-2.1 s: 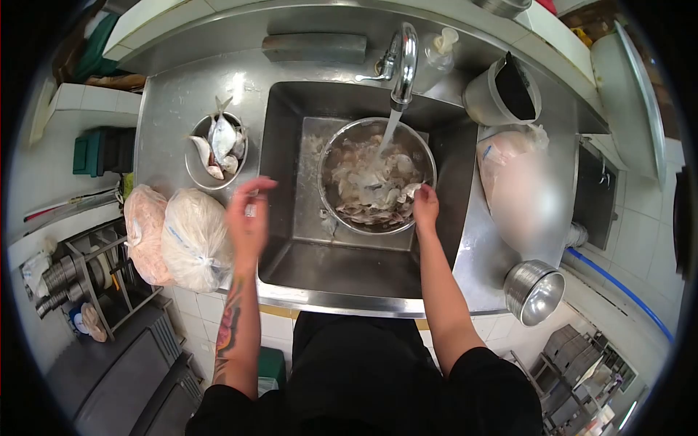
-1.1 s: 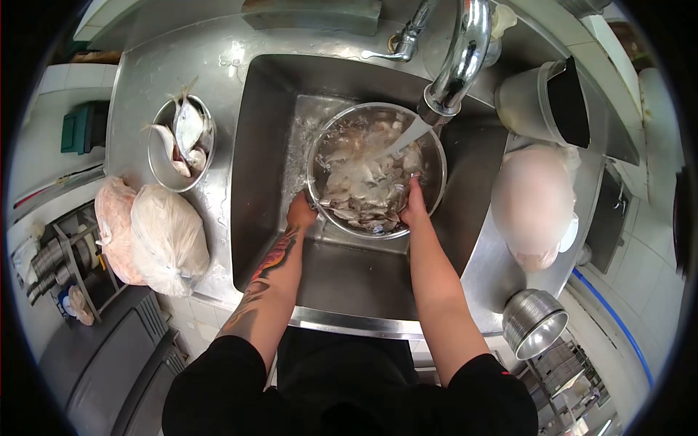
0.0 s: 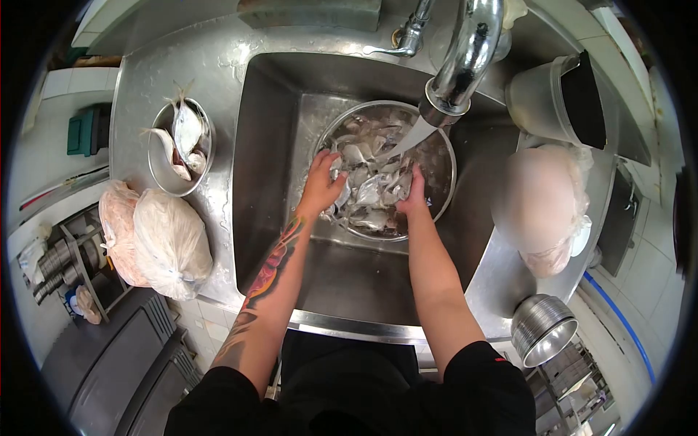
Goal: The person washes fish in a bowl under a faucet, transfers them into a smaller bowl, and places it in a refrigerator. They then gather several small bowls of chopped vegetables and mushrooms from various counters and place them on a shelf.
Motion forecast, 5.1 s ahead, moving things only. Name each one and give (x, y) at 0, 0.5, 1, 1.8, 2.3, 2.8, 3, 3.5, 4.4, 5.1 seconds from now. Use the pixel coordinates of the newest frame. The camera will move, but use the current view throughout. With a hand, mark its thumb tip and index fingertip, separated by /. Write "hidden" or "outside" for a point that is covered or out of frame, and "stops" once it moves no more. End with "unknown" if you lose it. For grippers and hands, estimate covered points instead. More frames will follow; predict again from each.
small silver fish: hidden hidden hidden (379, 169) (364, 171) (356, 181) (353, 182) (173, 154) (179, 139) (179, 139)
left hand: (346, 173)/(339, 154) (349, 150)/(350, 145) (350, 160)/(359, 157) (379, 177)/(383, 167) (355, 177)/(363, 171) (348, 187)/(354, 180) (345, 193)/(350, 186) (163, 179)/(164, 169) (264, 212)/(267, 197) (251, 207)/(254, 197)
right hand: (416, 158)/(391, 158) (401, 146)/(379, 146) (410, 155)/(392, 153) (425, 172)/(399, 171) (412, 188)/(406, 178) (418, 195)/(424, 181) (414, 193)/(413, 189) (384, 200)/(389, 187) (399, 195)/(398, 183) (390, 138)/(392, 125)

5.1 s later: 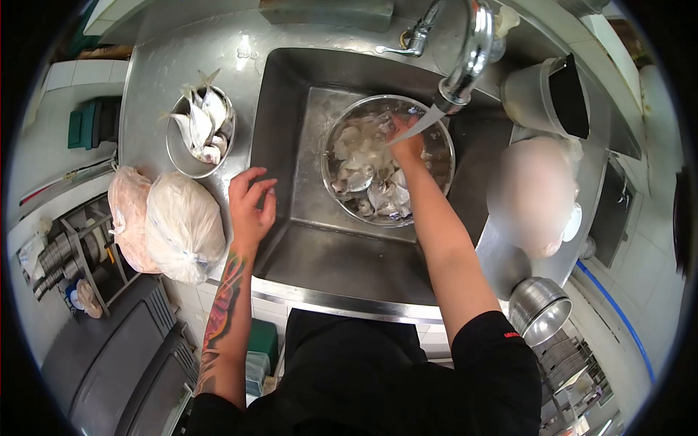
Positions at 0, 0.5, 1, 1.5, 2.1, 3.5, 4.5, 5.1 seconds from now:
small steel bowl of fish: (200, 132) (200, 132) (200, 132) (200, 132) (200, 132) (195, 143) (237, 164) (281, 232)
small silver fish: (360, 179) (360, 179) (353, 163) (359, 190) (370, 186) hidden hidden hidden
left hand: (268, 188)/(272, 179) (268, 187)/(272, 179) (349, 192)/(354, 186) (348, 185)/(350, 182) (350, 185)/(356, 182) (210, 190)/(183, 167) (234, 214)/(208, 178) (295, 267)/(253, 235)
right hand: (393, 129)/(396, 117) (408, 148)/(411, 142) (417, 181)/(423, 173) (370, 198)/(367, 182) (375, 193)/(380, 179) (420, 87)/(411, 78) (225, 273)/(225, 249) (250, 269)/(309, 211)

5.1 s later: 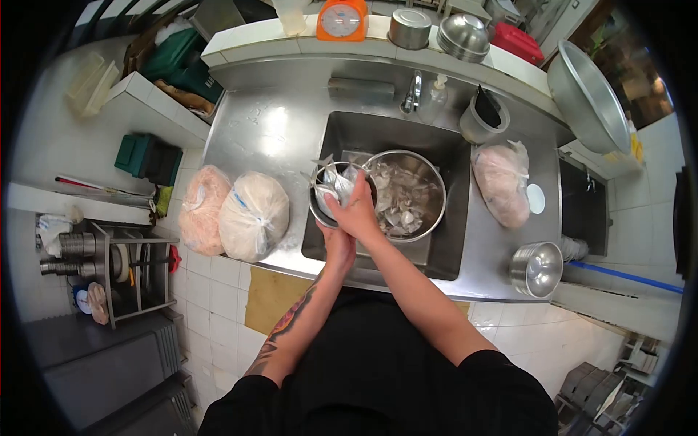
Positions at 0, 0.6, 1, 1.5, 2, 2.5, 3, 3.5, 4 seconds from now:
small steel bowl of fish: (341, 193) (356, 194) (355, 193) (378, 199) (363, 204) (307, 171) (293, 152) stops
left hand: (349, 215)/(319, 203) (362, 218)/(330, 192) (359, 220)/(338, 181) (393, 232)/(380, 189) (378, 227)/(351, 202) (281, 183)/(302, 173) (281, 159)/(278, 160) (293, 187)/(294, 186) (354, 205)/(356, 202)
right hand: (328, 194)/(363, 169) (341, 199)/(382, 166) (357, 191)/(368, 169) (398, 194)/(382, 184) (378, 197)/(370, 181) (296, 179)/(309, 153) (377, 199)/(387, 192) (384, 198)/(392, 192) (388, 205)/(391, 198)

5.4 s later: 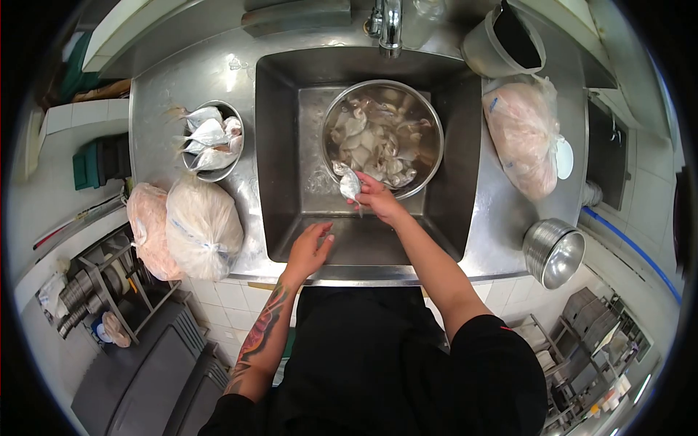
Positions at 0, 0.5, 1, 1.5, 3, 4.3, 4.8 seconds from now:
small steel bowl of fish: (212, 141) (212, 141) (212, 141) (214, 138) (181, 400) (187, 429) (178, 423)
small silver fish: (349, 184) (368, 168) hidden hidden hidden hidden hidden
left hand: (332, 234)/(331, 223) (327, 246)/(323, 233) (291, 275)/(291, 262) (242, 342)/(240, 335) (211, 424)/(209, 424) outside outside
right hand: (356, 194)/(354, 169) (375, 173)/(371, 157) (376, 153)/(374, 144) (236, 141)/(241, 137) (178, 395)/(178, 395) (186, 427)/(185, 426) (182, 421)/(180, 419)

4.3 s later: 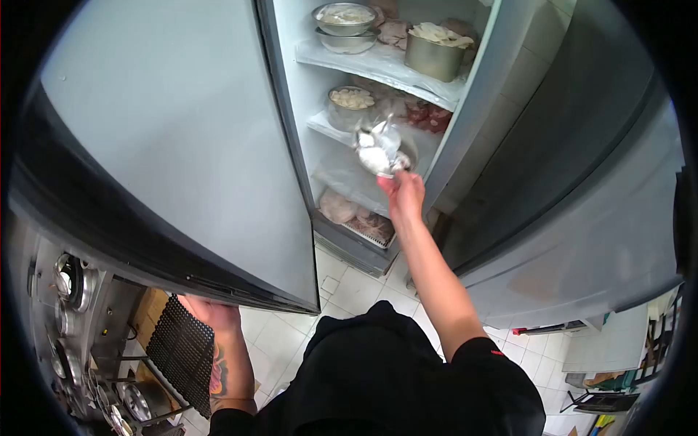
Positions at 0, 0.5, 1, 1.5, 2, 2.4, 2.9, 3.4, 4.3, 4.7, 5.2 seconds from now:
small steel bowl of fish: (385, 150) (404, 129) hidden hidden hidden hidden hidden hidden hidden hidden hidden
steel refrigerator door: (180, 163) (193, 174) (352, 112) (326, 162) (326, 162) (326, 162) hidden hidden hidden hidden hidden
left hand: (195, 281)/(195, 267) (215, 277)/(207, 254) (380, 354)/(361, 342) outside outside outside outside outside outside unknown
right hand: (399, 167)/(404, 171) (402, 156)/(406, 156) (376, 300)/(362, 276) (387, 255)/(388, 237) (426, 401)/(424, 397) outside outside outside outside outside unknown

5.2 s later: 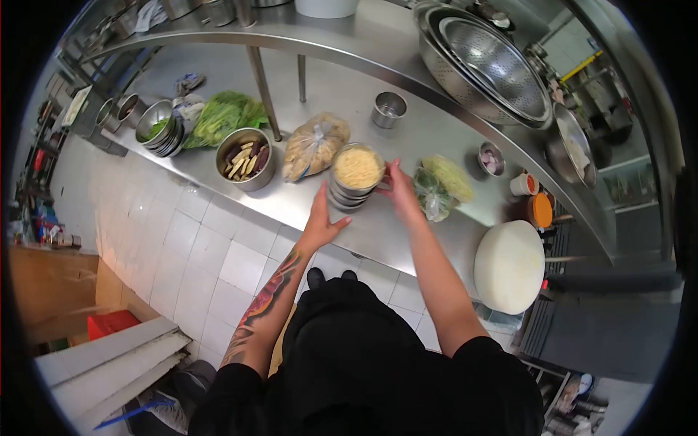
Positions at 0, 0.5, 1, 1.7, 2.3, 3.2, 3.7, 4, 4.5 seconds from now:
stack of steel bowls with minced garlic: (356, 177) (337, 185) (335, 184) (335, 184) (335, 184) (338, 184) (328, 197) (276, 217) (140, 223)
steel bowl of chopped red peppers: hidden hidden hidden (536, 208) (542, 205) (390, 205) (371, 200) (327, 212) (175, 204)
left hand: (349, 216)/(324, 179) (343, 227)/(314, 194) (353, 230)/(320, 214) (360, 244)/(334, 231) (353, 236)/(319, 218) (337, 219)/(335, 188) (331, 232)/(314, 195) (284, 247)/(268, 204) (157, 248)/(150, 222)
right hand: (395, 158)/(380, 160) (441, 188)/(427, 187) (552, 206)/(557, 205) (548, 204)/(542, 202) (546, 202)/(545, 202) (408, 204)/(407, 187) (382, 202)/(381, 178) (335, 215)/(330, 186) (175, 203)/(171, 182)

